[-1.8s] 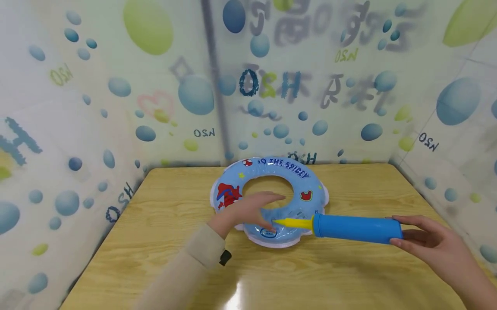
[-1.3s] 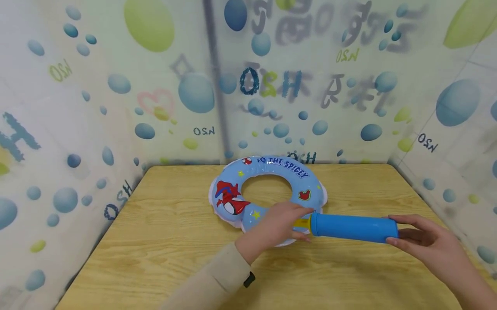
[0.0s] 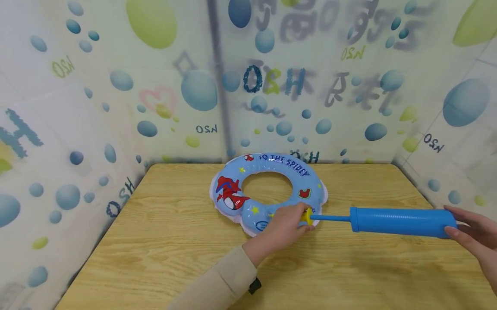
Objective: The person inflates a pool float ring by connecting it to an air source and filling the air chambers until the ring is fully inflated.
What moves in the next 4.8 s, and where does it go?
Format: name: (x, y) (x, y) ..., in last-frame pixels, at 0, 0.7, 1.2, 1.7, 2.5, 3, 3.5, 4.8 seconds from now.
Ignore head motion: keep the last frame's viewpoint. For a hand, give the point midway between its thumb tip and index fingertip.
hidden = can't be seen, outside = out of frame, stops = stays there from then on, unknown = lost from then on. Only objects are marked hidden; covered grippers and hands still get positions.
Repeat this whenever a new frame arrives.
blue hand pump with yellow nozzle: (401, 221) (434, 226) (386, 223) (352, 225) (379, 220) (427, 221) (408, 228) (374, 218)

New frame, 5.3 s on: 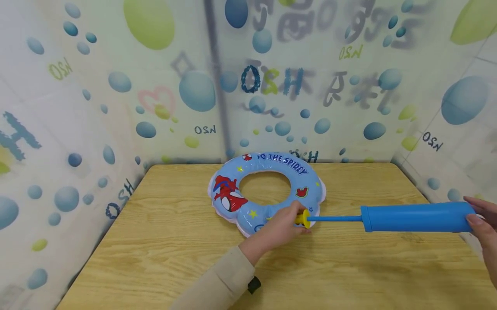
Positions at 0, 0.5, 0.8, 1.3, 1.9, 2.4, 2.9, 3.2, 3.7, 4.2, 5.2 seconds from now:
blue hand pump with yellow nozzle: (417, 218) (407, 220) (371, 218) (342, 217) (364, 210) (412, 210) (400, 214) (370, 218) (339, 218) (357, 211) (409, 208)

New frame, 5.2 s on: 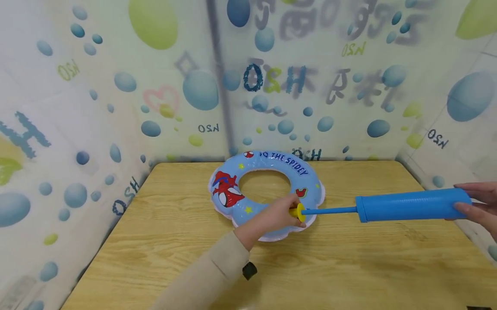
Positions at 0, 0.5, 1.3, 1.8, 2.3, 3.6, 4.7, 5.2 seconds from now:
blue hand pump with yellow nozzle: (412, 206) (365, 207) (350, 207) (396, 201) (424, 202) (343, 207) (427, 208) (369, 214)
right hand: (453, 191) (397, 200) (380, 199) (433, 188) (465, 190) (371, 200) unknown

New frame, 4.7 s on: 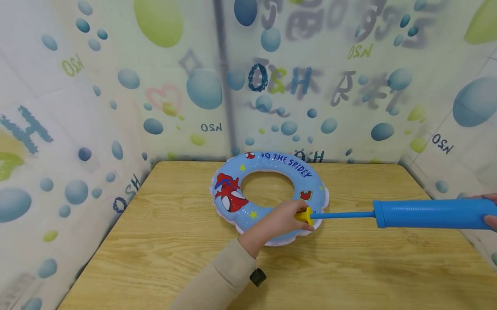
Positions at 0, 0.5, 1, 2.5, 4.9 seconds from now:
blue hand pump with yellow nozzle: (433, 214) (373, 218) (345, 215) (409, 223) (403, 221)
left hand: (308, 221) (304, 224) (304, 224) (298, 221) (295, 221)

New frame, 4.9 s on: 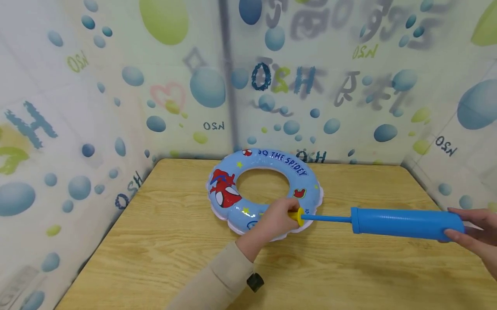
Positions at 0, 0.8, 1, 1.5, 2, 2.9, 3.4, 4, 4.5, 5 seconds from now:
blue hand pump with yellow nozzle: (405, 223) (340, 220) (345, 215) (404, 210) (403, 225) (343, 220) (407, 224) (393, 234) (350, 231) (343, 238)
left hand: (297, 220) (296, 223) (295, 220) (295, 218) (295, 223) (296, 223) (295, 223) (294, 228) stops

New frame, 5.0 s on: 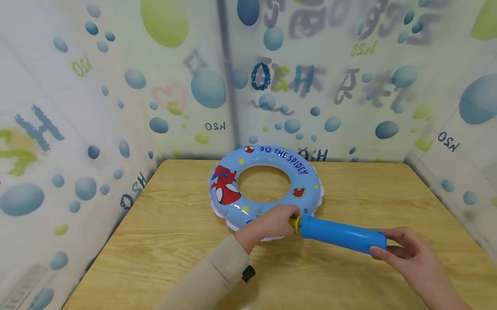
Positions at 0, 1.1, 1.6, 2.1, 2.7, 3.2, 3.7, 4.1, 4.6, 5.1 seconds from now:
blue hand pump with yellow nozzle: (342, 235) (387, 231) (332, 223) (357, 224) (412, 226) (378, 225) (334, 222) (340, 221) (382, 220) (411, 221)
left hand: (293, 228) (293, 225) (288, 223) (287, 222) stops
right hand: (370, 240) (416, 230) (357, 224) (383, 222) (447, 219) (410, 222) (362, 223) (368, 220) (419, 211) (455, 209)

